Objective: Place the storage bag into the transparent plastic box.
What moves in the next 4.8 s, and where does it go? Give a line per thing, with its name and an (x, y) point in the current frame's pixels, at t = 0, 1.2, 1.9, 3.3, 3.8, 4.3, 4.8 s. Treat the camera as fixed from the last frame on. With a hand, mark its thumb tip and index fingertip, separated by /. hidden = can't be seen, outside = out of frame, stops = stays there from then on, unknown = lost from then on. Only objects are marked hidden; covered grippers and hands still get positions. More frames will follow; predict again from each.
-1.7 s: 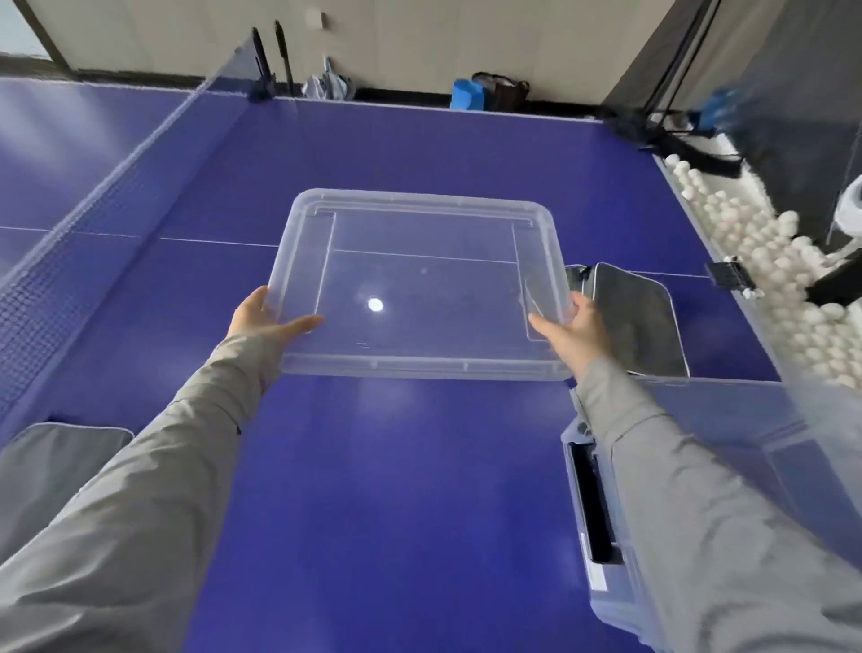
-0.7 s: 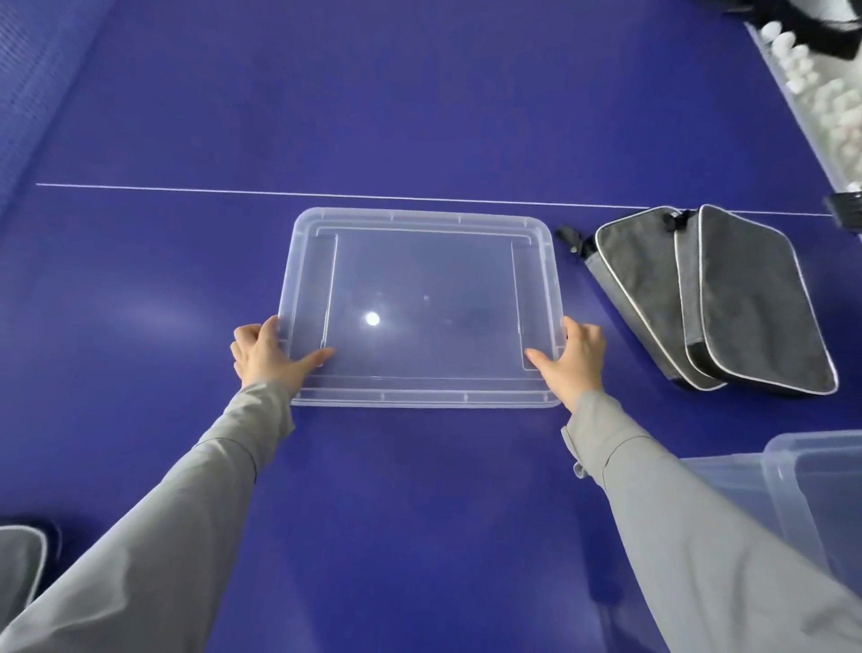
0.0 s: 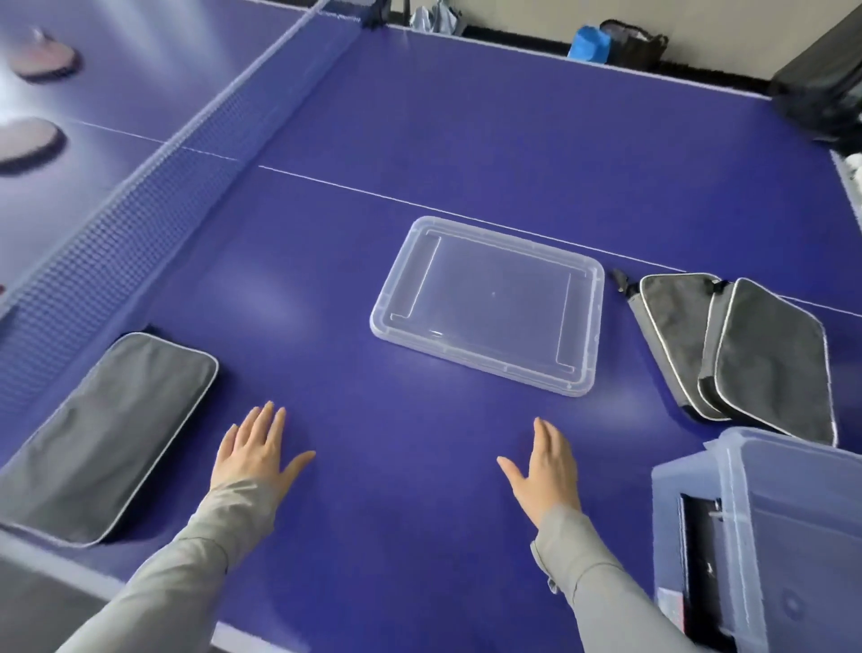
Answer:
gray zippered racket bag: (110, 434) (162, 437) (237, 404) outside outside (855, 623) (816, 615)
left hand: (311, 447)/(275, 403) (98, 433)/(85, 421) (182, 435)/(188, 410) outside/(738, 586) outside/(849, 537) (794, 633)/(724, 544) (757, 624)/(690, 552)
right hand: (502, 451)/(541, 416) (147, 447)/(190, 436) (272, 464)/(332, 450) outside outside outside outside

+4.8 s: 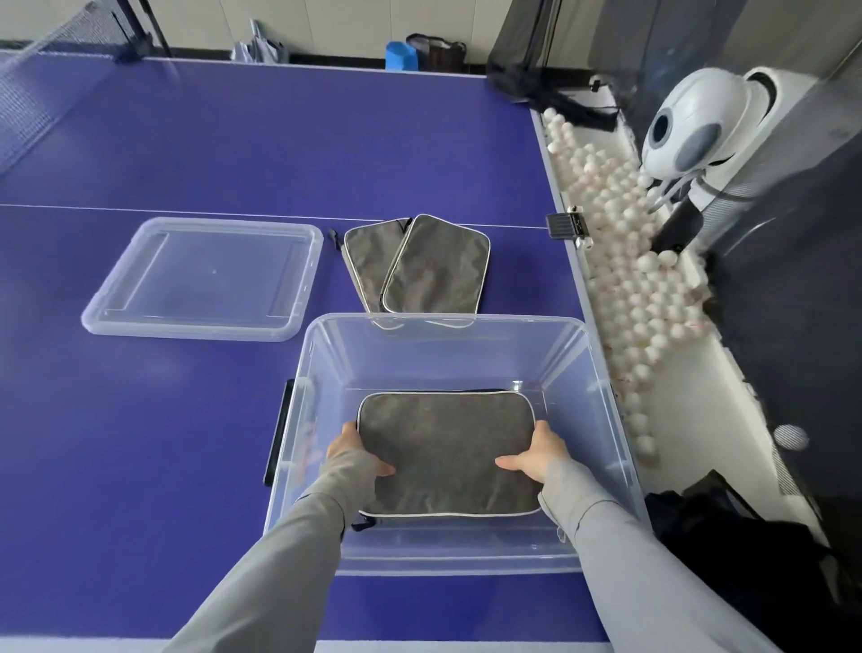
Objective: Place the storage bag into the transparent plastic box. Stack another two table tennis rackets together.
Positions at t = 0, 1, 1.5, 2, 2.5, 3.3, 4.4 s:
gray zippered racket bag: (448, 452) (435, 442) (435, 442) (435, 442) hidden hidden hidden
left hand: (395, 472)/(361, 436) (374, 399)/(334, 340) (89, 545)/(2, 524) outside outside outside outside
right hand: (494, 462)/(529, 435) (433, 382)/(452, 323) (144, 496)/(142, 418) outside outside outside outside

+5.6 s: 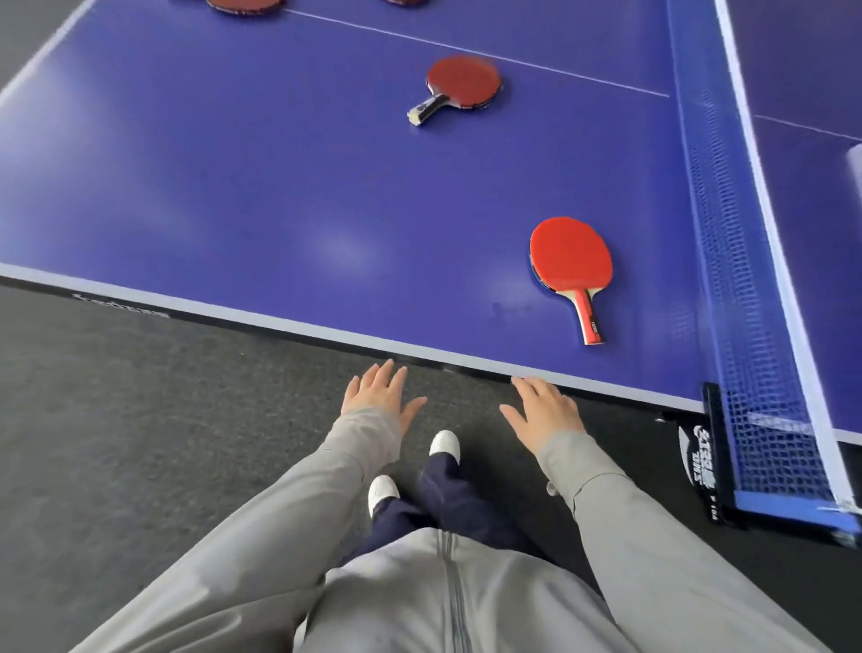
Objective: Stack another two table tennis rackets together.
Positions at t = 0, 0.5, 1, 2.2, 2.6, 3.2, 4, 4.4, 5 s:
red racket with red-black handle: (572, 265) (572, 266) (572, 268) (599, 224) (575, 232) (523, 242) (490, 226) (470, 228) (482, 229)
red racket with gray-black handle: (459, 85) (459, 85) (459, 85) (474, 78) (456, 180) (467, 218) (450, 218) (514, 228) (443, 225)
left hand: (421, 391)/(400, 358) (454, 322)/(433, 295) (430, 252)/(415, 232) (453, 121)/(445, 120) (445, 244)/(436, 241) (475, 291)/(465, 280) (464, 307)/(466, 283) stops
right hand: (504, 401)/(517, 374) (576, 320)/(604, 313) (581, 319)/(597, 320) (574, 266)/(587, 272) (559, 281)/(573, 285) (520, 294)/(533, 294) (470, 271)/(489, 273) stops

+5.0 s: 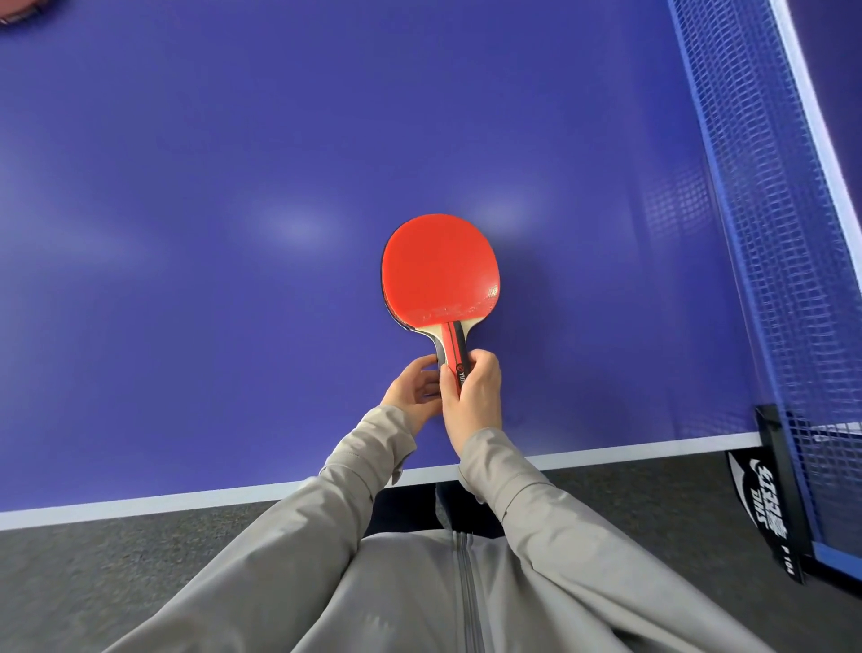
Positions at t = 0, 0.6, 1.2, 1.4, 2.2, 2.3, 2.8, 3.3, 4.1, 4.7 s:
red racket with red-black handle: (442, 280) (440, 282) (449, 291) (467, 302) (717, 627) outside outside outside outside outside
red racket with gray-black handle: (388, 299) (390, 298) (410, 316) (429, 330) outside outside outside outside outside outside
left hand: (444, 405)/(441, 365) (467, 390)/(450, 360) (466, 382)/(455, 386) (480, 413)/(458, 409) outside outside outside outside outside outside
right hand: (446, 366)/(463, 359) (488, 365)/(499, 355) (528, 421)/(542, 371) (560, 457)/(581, 412) outside outside outside outside outside outside

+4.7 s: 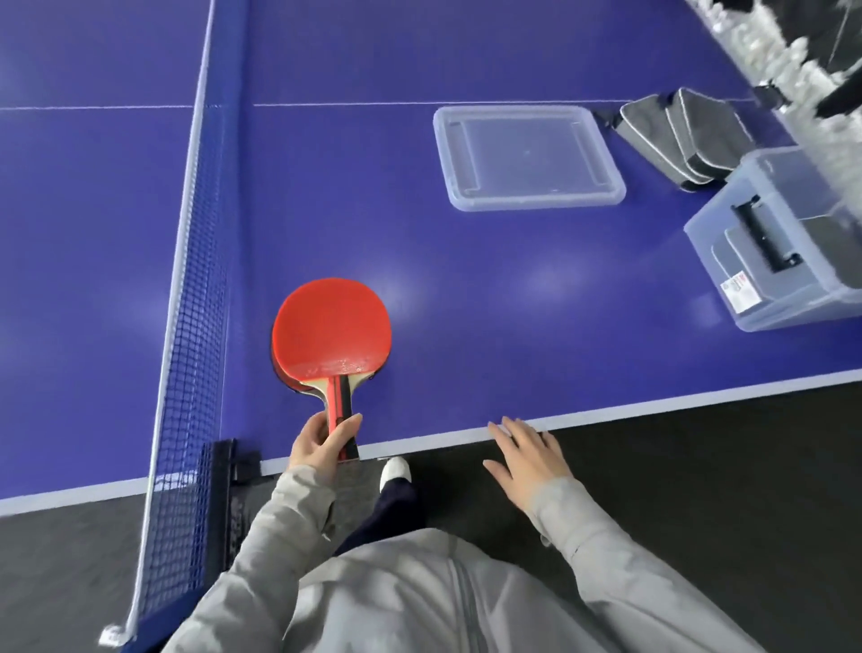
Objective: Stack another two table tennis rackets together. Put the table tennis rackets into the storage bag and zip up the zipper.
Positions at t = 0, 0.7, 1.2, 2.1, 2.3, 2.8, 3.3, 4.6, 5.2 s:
red racket with red-black handle: (333, 338) (296, 308) (291, 313) stops
red racket with gray-black handle: (282, 372) (245, 316) (242, 318) (240, 316) (240, 316) hidden hidden hidden hidden
left hand: (362, 416)/(349, 426) (317, 366)/(308, 368) (307, 371)/(288, 376) (327, 376)/(277, 346) (385, 374)/(353, 330) (500, 347)/(483, 300) (722, 367)/(691, 320) (761, 150)/(728, 170) (755, 156)/(737, 172)
right hand: (487, 454)/(491, 417) (441, 366)/(446, 328) (453, 385)/(452, 335) (455, 381)/(452, 331) (464, 367)/(468, 322) (561, 356)/(577, 320) (793, 401)/(817, 365) (843, 134)/(846, 115) (728, 143)/(739, 155)

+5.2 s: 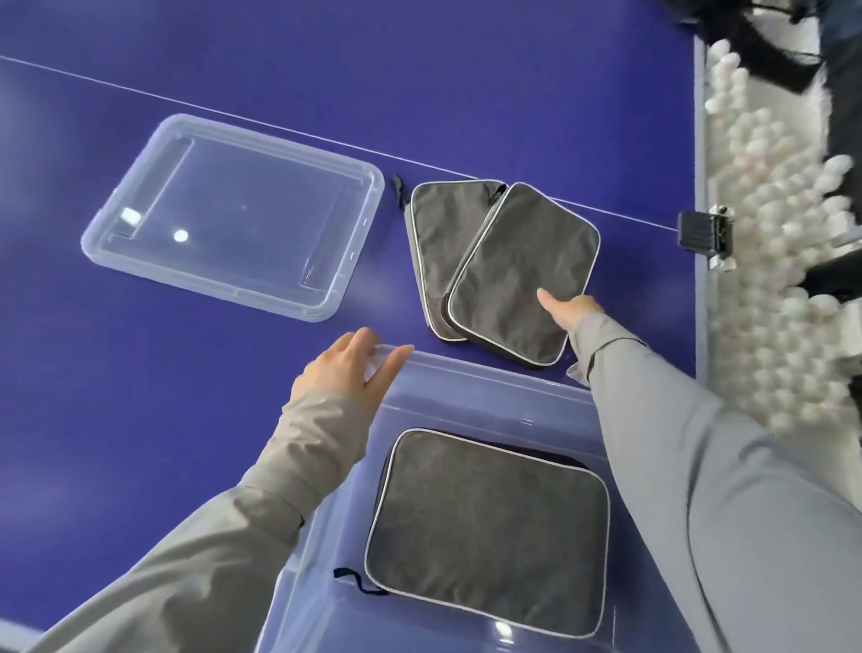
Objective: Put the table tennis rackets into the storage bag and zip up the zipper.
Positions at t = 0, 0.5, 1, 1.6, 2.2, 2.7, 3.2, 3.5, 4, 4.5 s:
gray zippered racket bag: (524, 273) (534, 233) (329, 269) outside outside outside outside outside outside outside
left hand: (404, 347)/(374, 361) (403, 341)/(374, 351) (167, 198)/(237, 235) outside outside outside outside outside outside outside
right hand: (538, 289)/(576, 308) (558, 240)/(603, 239) (374, 288)/(438, 254) outside outside outside outside outside outside outside

